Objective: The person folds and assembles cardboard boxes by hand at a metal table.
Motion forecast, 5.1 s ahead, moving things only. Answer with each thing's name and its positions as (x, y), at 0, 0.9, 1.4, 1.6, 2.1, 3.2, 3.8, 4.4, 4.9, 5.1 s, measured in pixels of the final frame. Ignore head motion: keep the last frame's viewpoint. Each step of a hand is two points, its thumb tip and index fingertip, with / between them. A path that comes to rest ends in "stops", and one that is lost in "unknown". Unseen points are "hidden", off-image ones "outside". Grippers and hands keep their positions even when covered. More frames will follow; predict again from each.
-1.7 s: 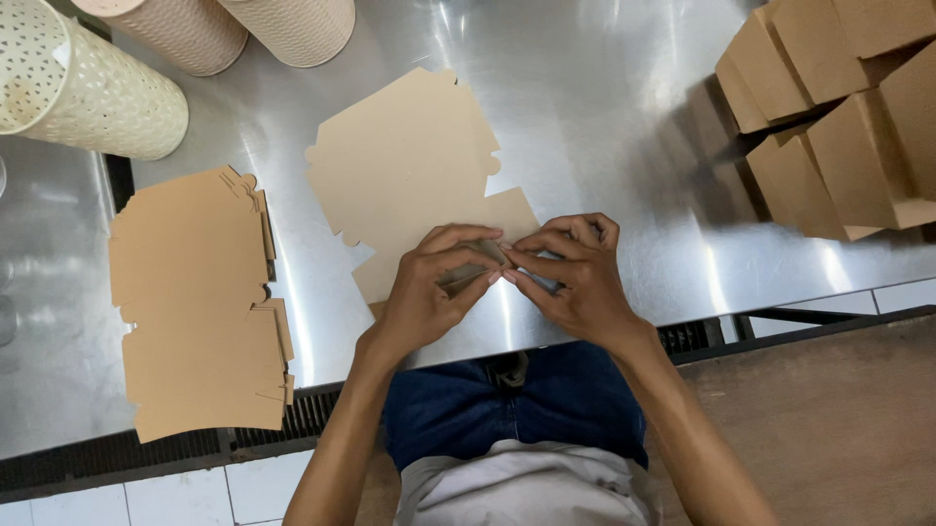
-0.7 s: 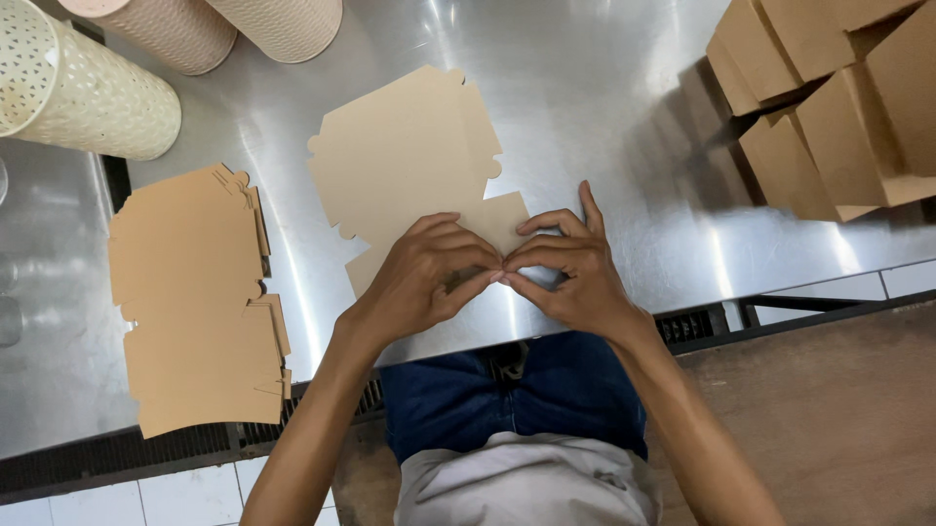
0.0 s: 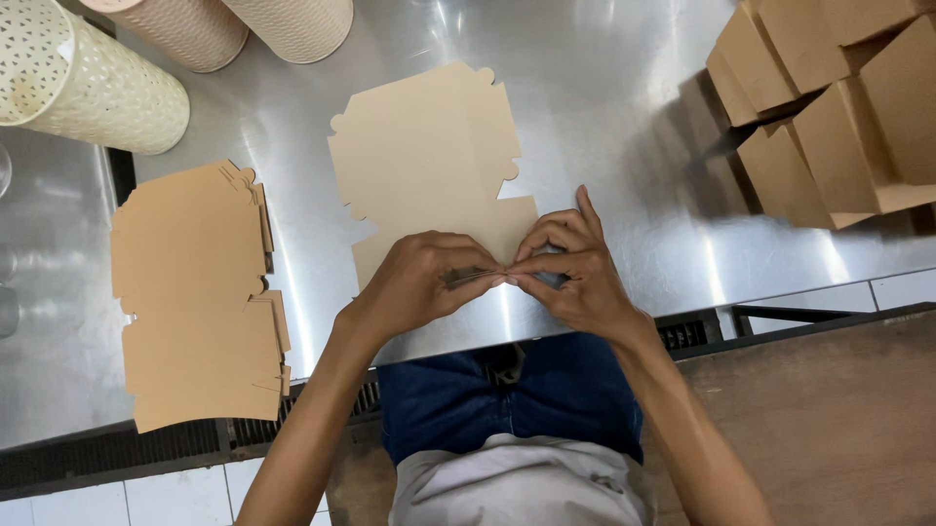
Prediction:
flat beige cardboard box blank: (434, 181) (434, 172) (428, 155) (429, 153) (429, 153) (447, 176) (443, 170) stops
left hand: (496, 282)/(504, 278) (491, 277)/(463, 258) (499, 253)/(501, 247) (495, 255)/(510, 245) (484, 249)/(492, 242) (484, 290)/(493, 285) (489, 277)/(497, 272) (481, 275)/(489, 270) (477, 279)/(482, 273) (494, 286)/(496, 267)
right hand: (506, 275)/(509, 278) (505, 267)/(508, 268) (521, 258)/(506, 234) (512, 254)/(510, 228) (515, 257)/(506, 264) (501, 283)/(503, 283) (505, 272)/(505, 270) stops

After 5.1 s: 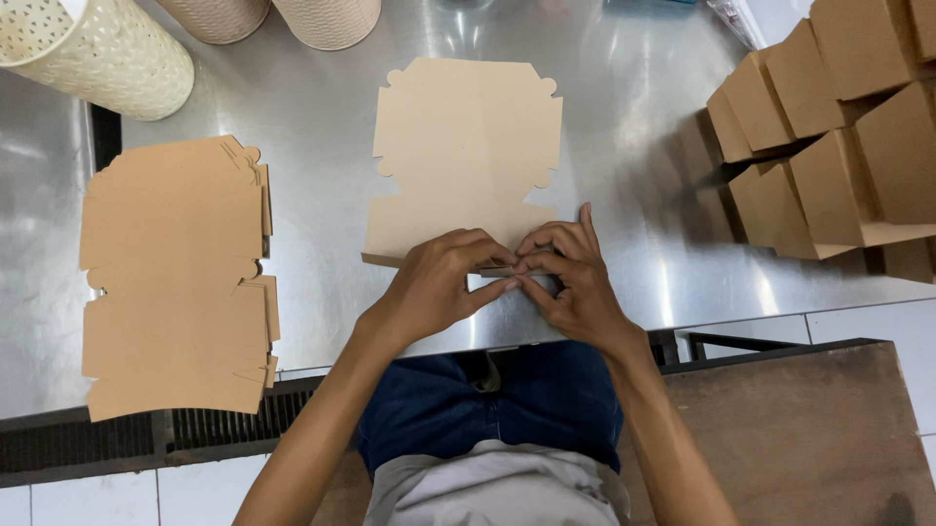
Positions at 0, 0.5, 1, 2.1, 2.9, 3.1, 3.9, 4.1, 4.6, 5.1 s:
flat beige cardboard box blank: (465, 169) (465, 169) (466, 169) (465, 170) (462, 169) (466, 176) (476, 181) (470, 183) (476, 183) (492, 177)
left hand: (510, 286)/(513, 268) (503, 277)/(506, 267) (494, 276)/(500, 274) (494, 274)/(498, 272) (487, 274)/(492, 268) (509, 284)/(500, 270) (519, 291)/(522, 289) (514, 291)/(516, 275) (530, 296)/(525, 291) (527, 293)/(533, 290)
right hand: (511, 276)/(518, 276) (513, 275)/(518, 276) (514, 271)/(522, 272) (510, 277)/(518, 277) (519, 269)/(520, 256) (531, 256)/(533, 234) (527, 292)/(534, 270) (527, 289)/(524, 283) (526, 295)/(526, 290) (534, 289)/(535, 286)

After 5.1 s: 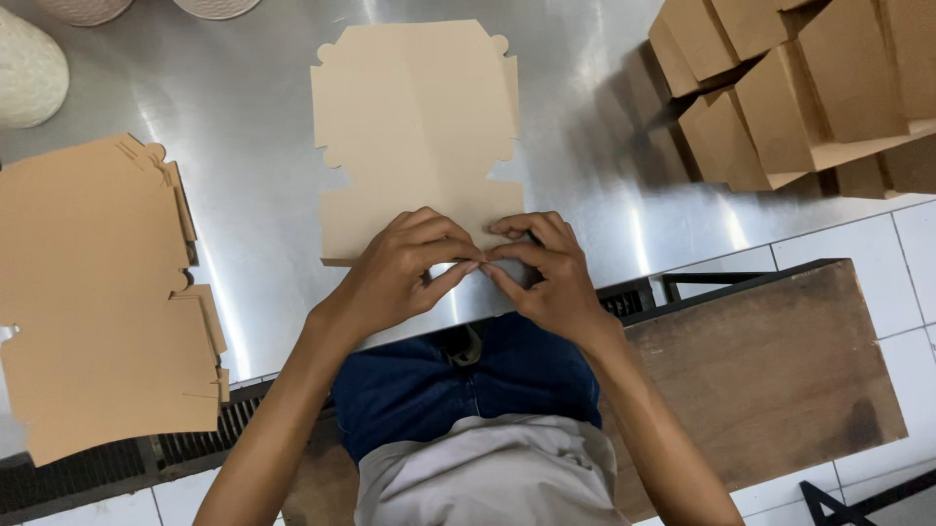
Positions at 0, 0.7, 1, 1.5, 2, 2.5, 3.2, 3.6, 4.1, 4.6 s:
flat beige cardboard box blank: (420, 146) (399, 158) (388, 159) (394, 159) (382, 168) (380, 165) (380, 175) (385, 167) (361, 190) (225, 236)
left hand: (475, 268)/(481, 264) (320, 295)/(283, 283) (362, 269)/(306, 241) (371, 263)/(330, 229) (379, 284)/(370, 271) (363, 280)/(349, 257) (368, 293)/(363, 280) (347, 273)/(351, 245) (369, 294)/(341, 249) (350, 293)/(347, 287)
right hand: (484, 261)/(484, 259) (450, 288)/(438, 248) (456, 271)/(451, 239) (457, 264)/(452, 255) (466, 256)/(465, 246) (473, 255)/(470, 247) (477, 260)/(478, 250) (477, 251)/(478, 243) (510, 232)/(504, 238) (465, 281)/(469, 244)

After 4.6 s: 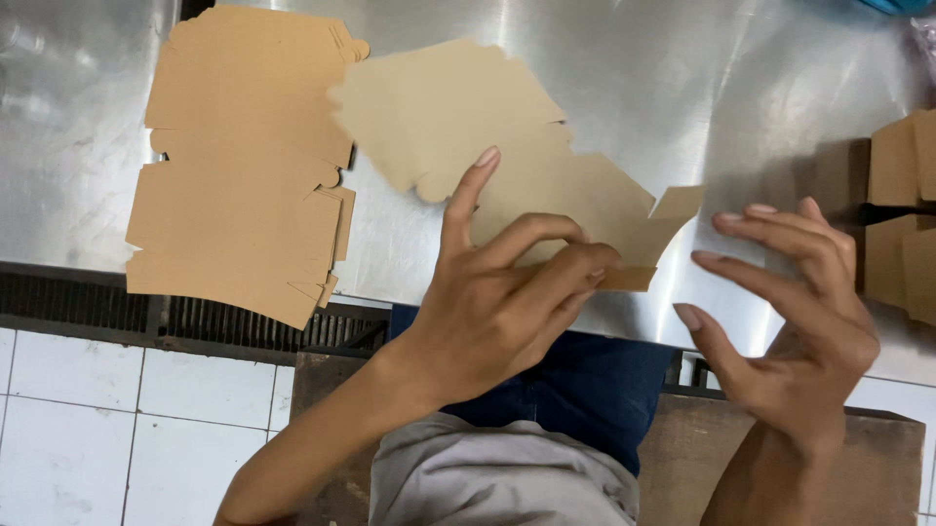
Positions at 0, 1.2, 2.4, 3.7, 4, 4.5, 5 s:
flat beige cardboard box blank: (505, 161) (567, 238) (596, 194) (617, 175) (625, 177) (677, 182) (672, 190)
left hand: (597, 265)/(607, 258) (659, 344)/(654, 341) (643, 280)/(635, 288) (633, 260)/(630, 237) (629, 233)/(657, 236) (644, 257)/(649, 276) (638, 287)/(607, 300)
right hand: (676, 298)/(702, 265) (686, 337)/(729, 306) (642, 286)/(675, 227) (673, 255)/(693, 221) (671, 249)/(679, 237) (662, 258)/(641, 253) (647, 293)/(646, 273)

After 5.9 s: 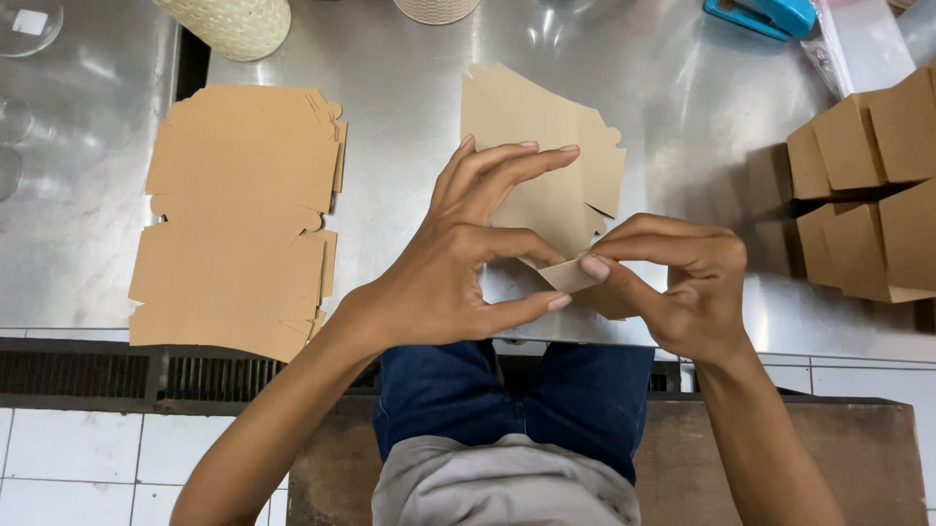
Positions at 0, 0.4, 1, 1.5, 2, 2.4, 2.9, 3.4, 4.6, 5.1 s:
flat beige cardboard box blank: (548, 190) (557, 200) (567, 192) (533, 188) (518, 193) (529, 206) (579, 195) (595, 200) (572, 191) (571, 189)
left hand: (567, 299)/(562, 282) (577, 275)/(563, 263) (593, 273)/(570, 252) (576, 291)/(567, 300) (553, 304)/(540, 307) (525, 322)/(525, 313) (511, 280)/(500, 271) (535, 311)/(545, 294) (516, 305)/(545, 266) (530, 296)/(530, 290)
right hand: (586, 260)/(587, 264) (623, 231)/(612, 266) (599, 264)/(589, 263) (577, 296)/(580, 281) (563, 295)/(561, 298) (582, 304)/(573, 297) (569, 292)/(565, 284) (550, 298)/(539, 293) (580, 297)/(572, 291) (537, 303)/(534, 299)

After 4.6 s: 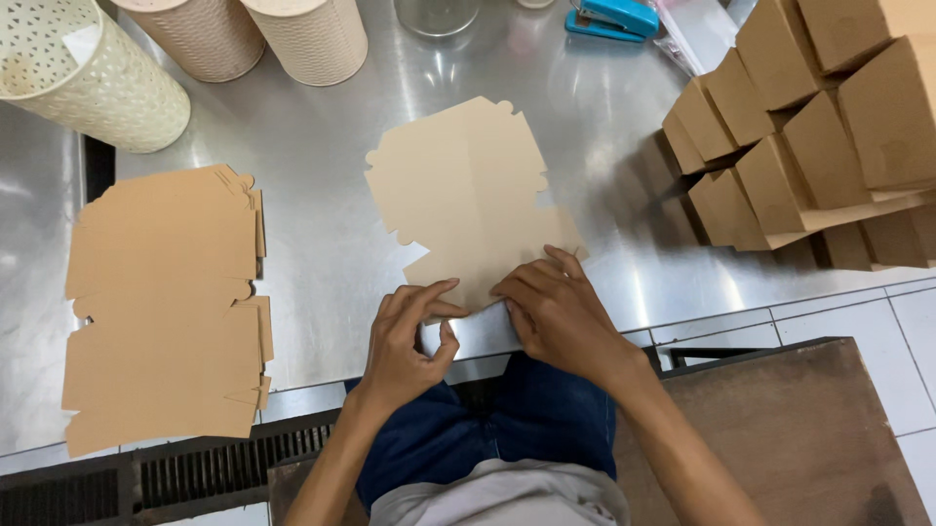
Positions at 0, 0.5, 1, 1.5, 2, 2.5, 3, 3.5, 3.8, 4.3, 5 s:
flat beige cardboard box blank: (472, 207) (472, 206) (470, 207) (467, 206) (465, 202) (461, 205) (456, 215) (460, 213) (456, 208) (453, 208) (447, 208)
left hand: (446, 324)/(461, 281) (456, 313)/(455, 308) (457, 315)/(460, 318) (454, 315)/(452, 324) (465, 320)/(468, 285) (469, 322)/(469, 278) (479, 352)/(452, 354) (471, 305)/(478, 297) (484, 292)/(497, 249) (499, 301)/(525, 236) (486, 298)/(503, 236)
right hand: (506, 303)/(498, 300) (467, 318)/(465, 315) (478, 319)/(469, 311) (473, 311)/(459, 307) (482, 306)/(470, 277) (488, 310)/(474, 294) (516, 331)/(479, 311) (579, 254)/(577, 233) (562, 243)/(563, 229) (550, 250)/(556, 227) (534, 261)/(540, 234)

